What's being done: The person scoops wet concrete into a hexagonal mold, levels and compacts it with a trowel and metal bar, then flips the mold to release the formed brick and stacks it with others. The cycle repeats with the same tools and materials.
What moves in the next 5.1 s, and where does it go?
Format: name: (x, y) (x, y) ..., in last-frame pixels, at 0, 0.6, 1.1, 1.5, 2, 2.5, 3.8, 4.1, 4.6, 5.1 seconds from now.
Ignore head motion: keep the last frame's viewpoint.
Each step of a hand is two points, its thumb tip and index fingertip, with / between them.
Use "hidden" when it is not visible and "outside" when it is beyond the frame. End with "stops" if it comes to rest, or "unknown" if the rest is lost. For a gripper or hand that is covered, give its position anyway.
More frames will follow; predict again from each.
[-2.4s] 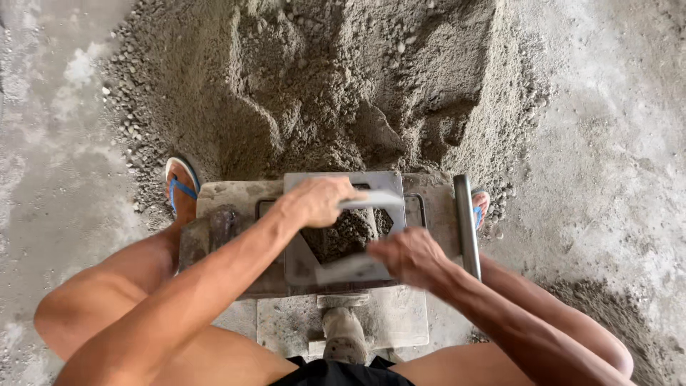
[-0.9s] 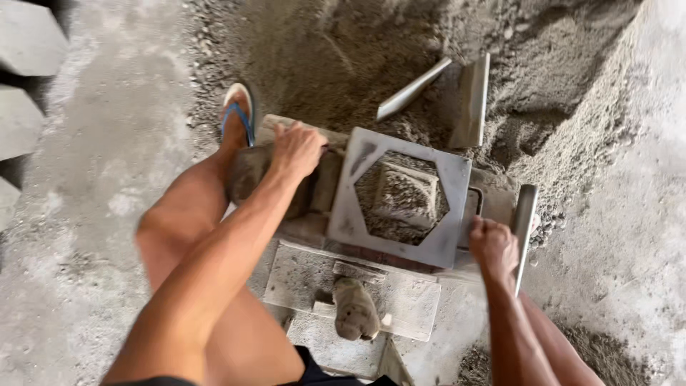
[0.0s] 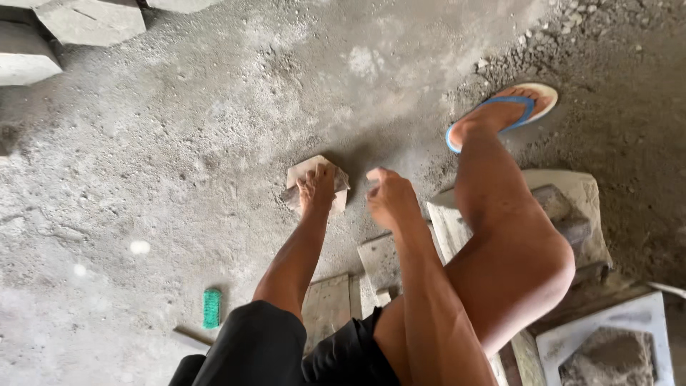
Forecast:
wooden hexagonal tamper with handle: (318, 184) outside outside outside outside outside outside outside outside outside
left hand: (335, 203)/(333, 178) outside outside outside outside (610, 378)/(652, 368) (612, 381)/(650, 369) (619, 384)/(656, 370) outside outside
right hand: (375, 196)/(371, 188) outside outside outside outside outside outside outside outside outside

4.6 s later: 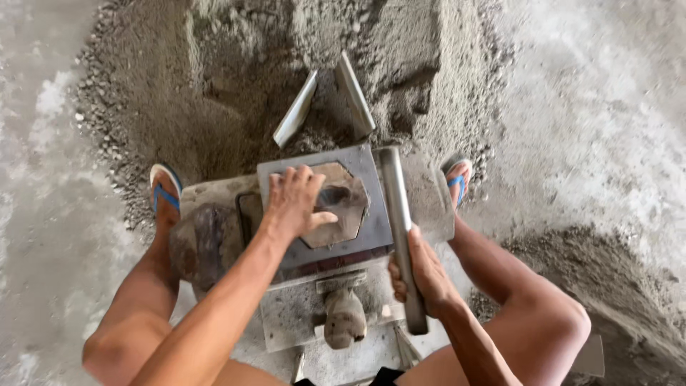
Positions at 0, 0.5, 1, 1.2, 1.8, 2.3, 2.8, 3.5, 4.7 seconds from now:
wooden hexagonal tamper with handle: (327, 204) (327, 199) (260, 202) (58, 294) outside (179, 383) (200, 342) stops
round metal bar: (403, 240) (391, 208) (391, 201) stops
flat rectangular metal trowel blade: hidden hidden hidden hidden hidden hidden hidden (603, 352) outside
left hand: (328, 223)/(313, 187) (344, 212)/(330, 181) (278, 224)/(262, 187) (85, 314)/(40, 282) outside (270, 229)/(235, 203) (307, 229)/(296, 198) (649, 320)/(633, 322) outside
right hand: (408, 235)/(392, 229) (404, 203)/(414, 199) (282, 192)/(281, 187) (48, 298)/(65, 265) outside (338, 216)/(369, 191) (325, 212)/(336, 178) (578, 326)/(578, 330) outside

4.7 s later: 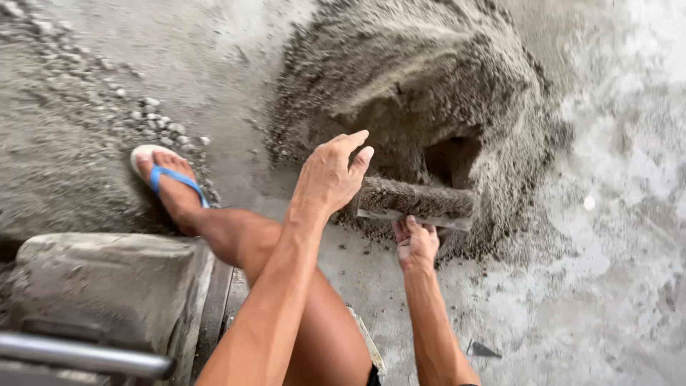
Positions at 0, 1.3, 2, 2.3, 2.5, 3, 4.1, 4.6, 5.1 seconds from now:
flat rectangular metal trowel blade: (415, 209) outside outside outside outside outside outside outside (399, 184)
left hand: (368, 155)/(365, 142) outside outside outside outside outside outside outside (298, 192)/(322, 173)
right hand: (410, 221)/(423, 225) outside outside outside outside outside outside outside (405, 194)/(413, 190)

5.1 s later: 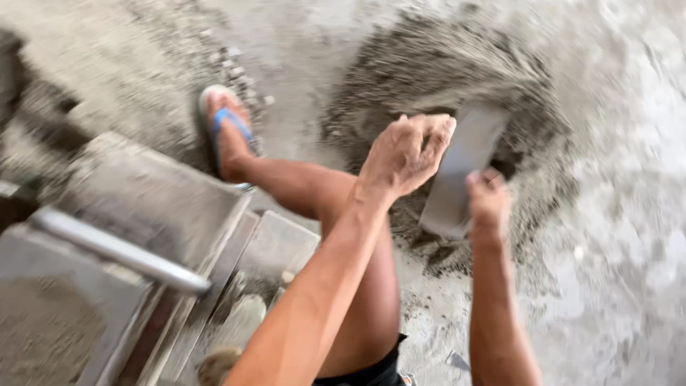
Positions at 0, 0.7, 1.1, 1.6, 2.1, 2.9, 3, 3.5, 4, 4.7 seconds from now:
flat rectangular metal trowel blade: (464, 172) (427, 204) (266, 210) (28, 348) (38, 346) (153, 227) (155, 232) (393, 176) hidden hidden
left hand: (450, 129)/(449, 128) (363, 122)/(367, 108) outside outside outside (18, 324)/(21, 285) (63, 284)/(75, 250) (344, 179)/(352, 172) (49, 291)/(68, 272) outside
right hand: (468, 180)/(474, 180) (437, 203)/(441, 194) (285, 218)/(284, 190) (30, 360)/(28, 322) (35, 351)/(57, 320) (175, 242)/(172, 207) (185, 259)/(170, 194) (400, 172)/(404, 159) (113, 263)/(118, 267) outside

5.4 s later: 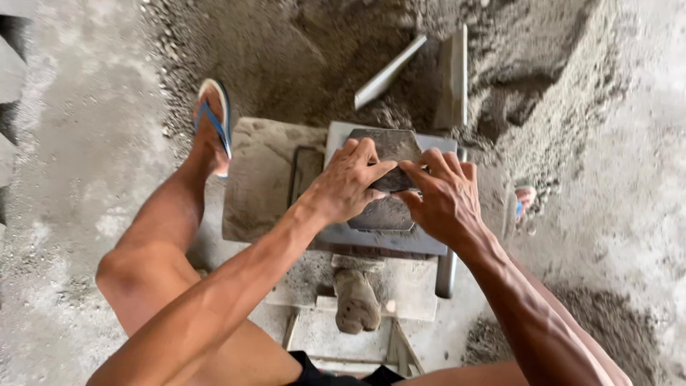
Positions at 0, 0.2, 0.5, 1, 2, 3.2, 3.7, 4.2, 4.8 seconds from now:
round metal bar: (448, 257) (448, 257) (448, 257) (448, 257) (532, 200) (486, 212) (407, 246) (422, 240) (462, 233)
dark hexagonal press plate with handle: (383, 179) (395, 190) (392, 191) (392, 191) (402, 201) (388, 195) (389, 192) (390, 193) (386, 201)
left hand: (382, 204)/(393, 176) (395, 213)/(407, 187) (393, 210)/(406, 184) (395, 208)/(406, 183) (433, 224)/(424, 165) (379, 254)/(359, 176) (382, 253)/(363, 176) (383, 252)/(366, 176) (384, 230)/(370, 166)
right hand: (401, 207)/(402, 179) (415, 216)/(418, 190) (413, 212)/(415, 188) (410, 210)/(413, 186) (517, 204)/(512, 184) (475, 220)/(439, 236) (409, 228)/(395, 254) (411, 226)/(404, 249) (460, 213)/(440, 233)

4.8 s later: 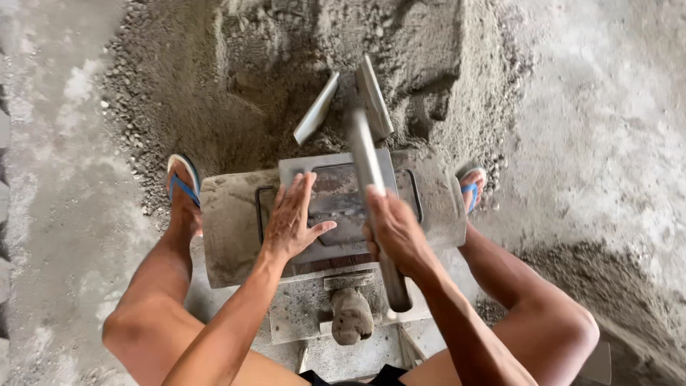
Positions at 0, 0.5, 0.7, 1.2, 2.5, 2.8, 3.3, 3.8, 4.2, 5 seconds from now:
round metal bar: (377, 206) (364, 214) (379, 192) (361, 231) (363, 237) (360, 241) (462, 203) (463, 197) stops
dark hexagonal press plate with handle: (338, 204) (338, 201) (340, 200) (343, 197) (346, 193) (343, 196) (345, 198) (345, 198) (345, 198) (352, 266)
square steel mold with hexagonal cavity: (339, 206) (339, 206) (339, 206) (339, 206) (339, 206) (339, 206) (339, 206) (339, 206) (343, 198) (353, 265)
left hand: (337, 227)/(309, 177) (334, 225)/(303, 173) (333, 222)/(304, 172) (335, 223)/(307, 174) (339, 222)/(310, 173) (338, 223)/(307, 174) (447, 184)/(457, 162) (379, 146)/(385, 142) (268, 187)/(272, 201) (272, 242)/(274, 257)
right hand: (373, 191)/(367, 213) (359, 204)/(353, 229) (361, 218)/(364, 216) (351, 218)/(354, 240) (355, 229)/(363, 252) (352, 231)/(356, 257) (453, 204)/(465, 214) (454, 199)/(473, 195) (408, 169)/(406, 169) (417, 225)/(416, 225)

